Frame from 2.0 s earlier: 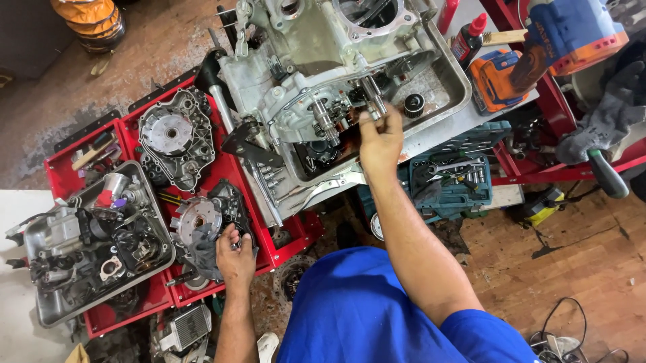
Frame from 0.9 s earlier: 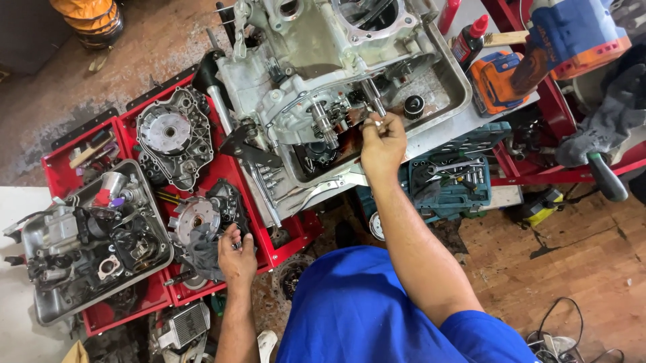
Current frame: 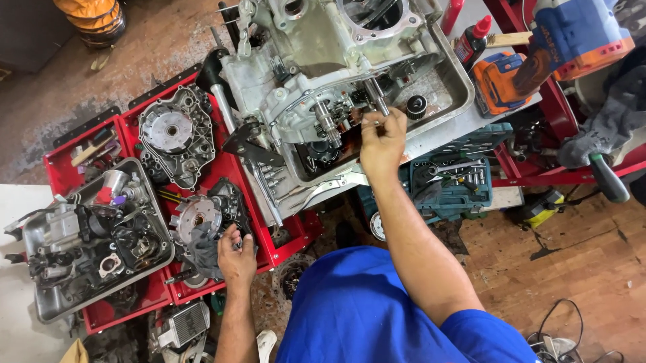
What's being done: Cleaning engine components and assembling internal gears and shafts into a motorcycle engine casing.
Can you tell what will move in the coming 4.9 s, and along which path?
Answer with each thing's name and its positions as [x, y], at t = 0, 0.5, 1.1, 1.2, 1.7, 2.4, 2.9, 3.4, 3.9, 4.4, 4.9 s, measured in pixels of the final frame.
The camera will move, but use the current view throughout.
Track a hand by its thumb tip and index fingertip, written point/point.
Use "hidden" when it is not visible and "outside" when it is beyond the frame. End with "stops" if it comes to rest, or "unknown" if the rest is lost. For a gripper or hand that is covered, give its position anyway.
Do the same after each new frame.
small chrome socket: [383, 114] [378, 114] [391, 107] [391, 105] hidden hidden [389, 100] [389, 105] [391, 104] [387, 102] [386, 102]
right hand: [366, 119]/[370, 120] [372, 114]/[378, 108] [391, 112]/[398, 109] [390, 108]/[398, 108] [386, 102]/[393, 106] [384, 104]/[394, 104] [387, 110]/[390, 107] [382, 114]/[396, 101] [387, 108]/[393, 105] [393, 104]/[393, 103] [383, 115]/[384, 111]

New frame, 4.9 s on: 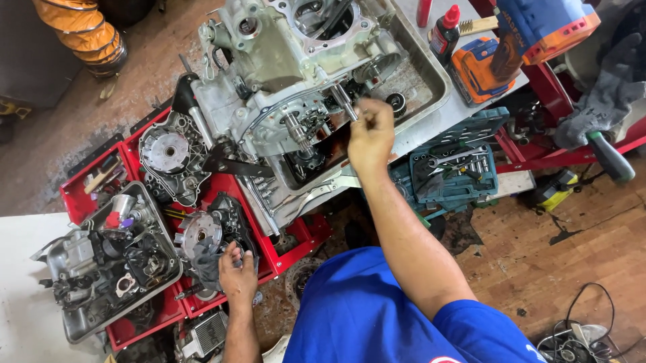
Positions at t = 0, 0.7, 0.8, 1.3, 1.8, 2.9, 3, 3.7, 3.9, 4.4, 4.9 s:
right hand: [358, 117]/[358, 113] [366, 104]/[368, 103] [362, 115]/[359, 111] [356, 121]/[355, 113] [360, 111]/[368, 104] [356, 122]/[357, 108] [360, 111]/[366, 105] [359, 123]/[356, 119] [368, 107]/[368, 103] [366, 103]/[368, 103] [361, 114]/[370, 111]

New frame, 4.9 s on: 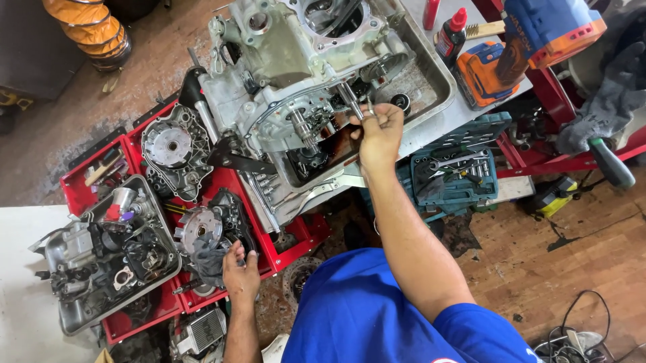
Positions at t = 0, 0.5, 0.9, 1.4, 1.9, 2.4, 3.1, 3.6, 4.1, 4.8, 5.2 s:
small chrome socket: [367, 108] [367, 105] [371, 110] [370, 109] [369, 105] [369, 108] [368, 118] [360, 121] stops
right hand: [366, 113]/[375, 110] [367, 107]/[371, 102] [361, 118]/[375, 98] [365, 120]/[380, 108] [368, 123]/[366, 117] [371, 113]/[378, 110] [369, 117]/[369, 114] [364, 116]/[363, 118] [367, 120]/[365, 121] [358, 123]/[364, 118] [348, 123]/[363, 115]

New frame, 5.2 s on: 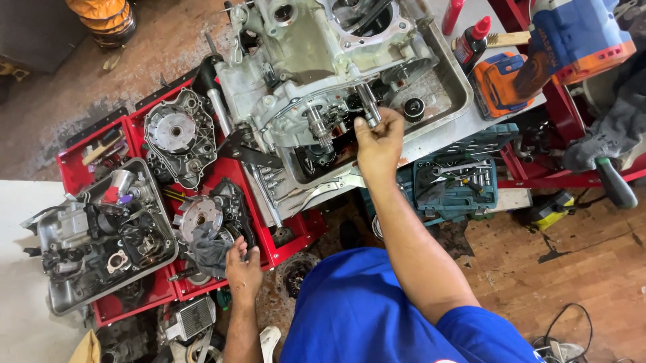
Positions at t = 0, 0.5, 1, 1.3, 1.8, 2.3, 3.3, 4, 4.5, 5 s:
small chrome socket: [372, 121] [373, 120] [377, 124] [379, 125] [382, 124] [379, 125] [381, 148] hidden hidden [410, 162]
black toothed gear: hidden hidden hidden hidden hidden hidden [362, 138] [365, 137] [370, 153] [368, 159]
left hand: [255, 249]/[243, 238] [254, 250]/[243, 239] [256, 251]/[242, 240] [255, 251]/[243, 239] [259, 250]/[247, 239] [313, 224]/[301, 207] [358, 153]/[353, 147] [360, 156]/[355, 150] [368, 169]/[363, 163] [366, 173]/[362, 167]
right hand: [361, 122]/[376, 115] [365, 121]/[374, 114] [369, 122]/[375, 117] [365, 129]/[364, 123] [368, 125]/[384, 107] [376, 122]/[384, 106] [373, 152]/[375, 131] [378, 158]/[380, 153] [382, 167]/[383, 167] [397, 165]/[401, 157]

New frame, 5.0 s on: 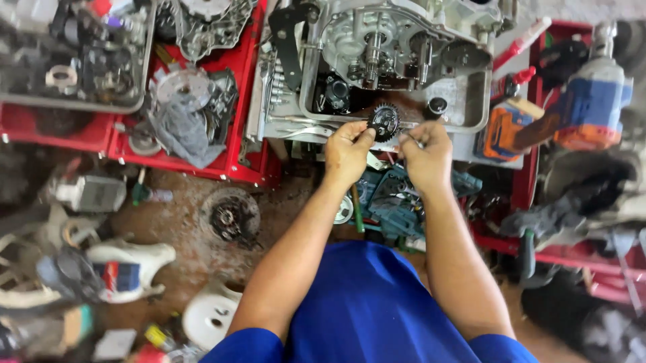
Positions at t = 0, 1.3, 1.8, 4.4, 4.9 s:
black toothed gear: [384, 122] [358, 210] [356, 207] outside outside
left hand: [375, 132]/[373, 127] [341, 216]/[334, 209] [336, 215]/[329, 208] outside [128, 119]/[111, 109]
right hand: [405, 139]/[412, 135] [432, 213]/[427, 213] [433, 218]/[429, 215] unknown

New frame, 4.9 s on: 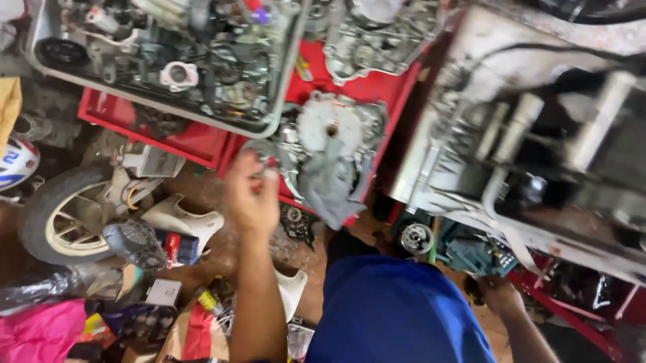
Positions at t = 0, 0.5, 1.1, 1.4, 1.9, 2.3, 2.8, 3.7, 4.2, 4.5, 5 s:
grey cloth rag: [330, 186] [328, 226] [381, 320] [394, 320] [523, 321] [517, 327] [510, 336] [539, 329] [498, 328] [453, 318] [384, 299]
left hand: [268, 172]/[250, 156] [302, 213]/[294, 209] [366, 310]/[353, 303] [367, 319]/[362, 305] [536, 328]/[523, 304] [532, 327]/[515, 325] [509, 337]/[486, 340] [547, 361]/[572, 334] [500, 324]/[502, 297] [446, 310]/[455, 283] [386, 290]/[383, 298]
right hand: [479, 280]/[480, 279] [510, 291]/[509, 286] [607, 281]/[608, 276] [601, 259]/[616, 251] [528, 332]/[527, 323] [507, 345]/[502, 330] [514, 352]/[518, 336] [570, 309]/[545, 318] [517, 349]/[502, 330] outside/[450, 305] [384, 308]/[387, 293]

